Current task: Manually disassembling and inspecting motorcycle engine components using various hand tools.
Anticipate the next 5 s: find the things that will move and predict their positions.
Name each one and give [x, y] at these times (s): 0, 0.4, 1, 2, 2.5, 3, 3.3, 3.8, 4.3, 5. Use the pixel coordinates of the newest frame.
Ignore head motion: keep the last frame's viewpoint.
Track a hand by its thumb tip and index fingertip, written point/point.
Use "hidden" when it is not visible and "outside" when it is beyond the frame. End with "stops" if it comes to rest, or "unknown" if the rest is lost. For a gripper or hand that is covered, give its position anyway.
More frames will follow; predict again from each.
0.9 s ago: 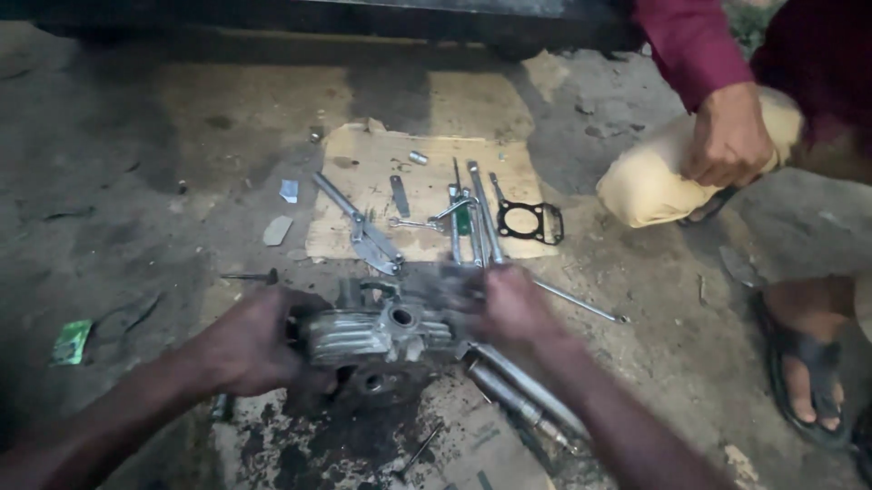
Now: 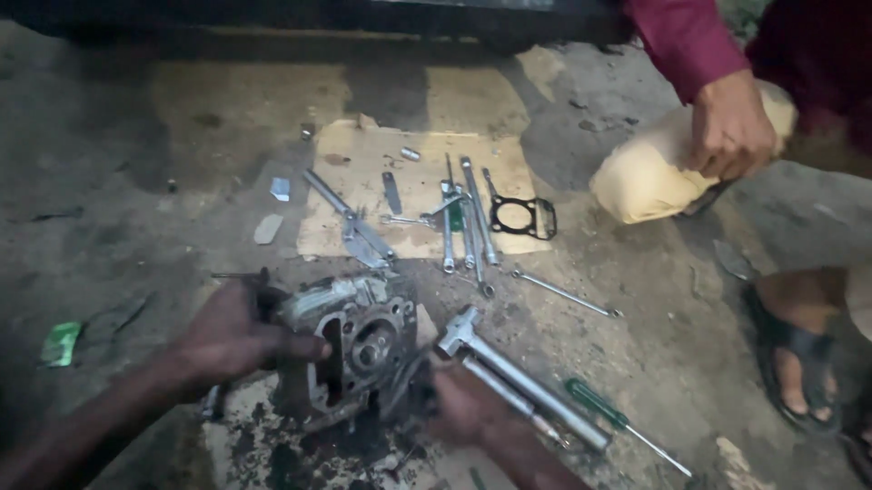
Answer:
silver finned cylinder head: [354, 348] [348, 345] [351, 348] [343, 343] [342, 327] [427, 352] [430, 389] [376, 402] [333, 393] [305, 398]
dirty grey rag: [409, 395] [415, 361] [437, 353] [413, 349] [377, 367] [517, 297] [531, 328] [488, 332] [506, 347] [329, 312]
left hand: [326, 346]/[289, 312] [331, 333]/[300, 322] [327, 345]/[308, 332] [332, 356]/[308, 343] [335, 337]/[301, 320] [400, 372]/[420, 330] [393, 378]/[429, 360] [299, 410]/[380, 393] [292, 402]/[306, 341] [302, 435]/[312, 357]
right hand: [427, 368]/[416, 335] [402, 379]/[410, 344] [418, 374]/[426, 352] [363, 400]/[368, 362] [384, 381]/[384, 347] [538, 298]/[538, 288] [543, 331]/[544, 328] [505, 328]/[503, 324] [515, 344]/[512, 334] [338, 317]/[325, 314]

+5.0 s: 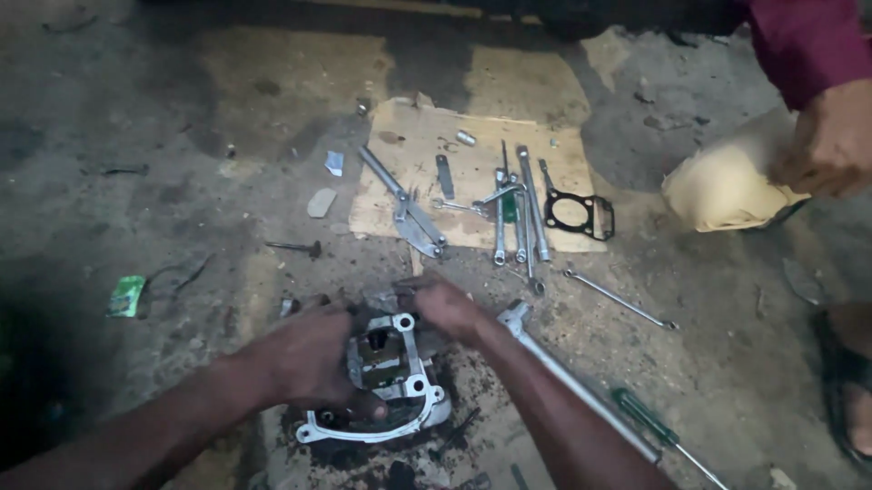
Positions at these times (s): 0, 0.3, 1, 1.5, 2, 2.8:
silver finned cylinder head: [376, 381] [378, 378] [402, 387] [403, 388] [405, 385] [398, 398]
dirty grey rag: [392, 295] [427, 328] [438, 422] [458, 475] [434, 476] hidden
left hand: [378, 420]/[382, 341] [377, 423]/[364, 336] [438, 403]/[355, 361] [437, 401]/[363, 357] [437, 406]/[367, 380] [430, 417]/[366, 361]
right hand: [403, 301]/[386, 297] [437, 357]/[427, 346] [422, 444]/[414, 425] [460, 427]/[452, 422] [468, 440]/[458, 432] unknown

